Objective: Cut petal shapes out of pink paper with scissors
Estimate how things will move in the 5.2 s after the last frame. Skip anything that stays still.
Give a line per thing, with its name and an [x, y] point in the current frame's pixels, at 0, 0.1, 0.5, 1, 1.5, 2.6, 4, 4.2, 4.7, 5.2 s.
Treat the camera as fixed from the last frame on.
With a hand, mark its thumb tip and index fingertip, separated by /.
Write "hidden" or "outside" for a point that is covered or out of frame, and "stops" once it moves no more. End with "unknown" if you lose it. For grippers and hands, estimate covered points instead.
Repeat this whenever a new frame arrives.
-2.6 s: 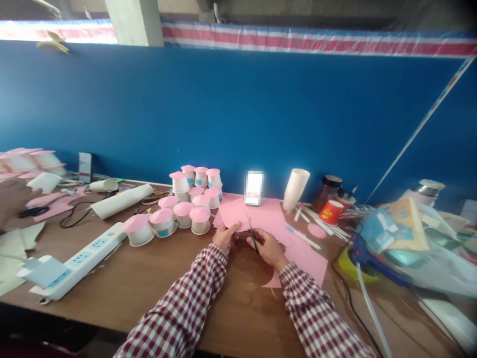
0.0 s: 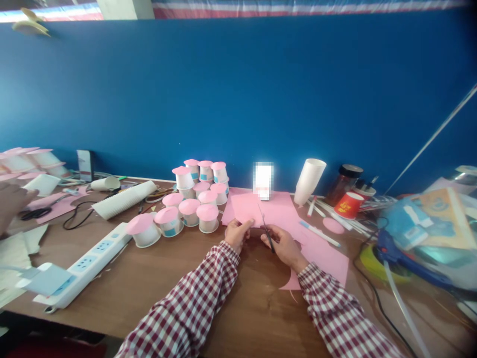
small pink paper piece: [247, 210] [247, 210] [248, 210] [248, 210] [248, 210] [249, 209] [242, 208] [235, 205] [233, 204] [245, 210]
left hand: [254, 218]/[248, 224] [255, 217]/[248, 223] [255, 217]/[248, 222] [256, 218]/[251, 220] [255, 219]/[252, 223] [257, 220]/[256, 226] [254, 217]/[253, 220] [247, 212]/[246, 217] [246, 211]/[242, 216] [257, 221]/[254, 225]
right hand: [262, 236]/[260, 228] [262, 236]/[260, 228] [262, 235]/[260, 228] [262, 235]/[260, 228] [262, 235]/[260, 227] [263, 234]/[261, 226] [262, 234]/[259, 228] [261, 238]/[258, 230] [258, 243]/[254, 236] [261, 236]/[258, 229]

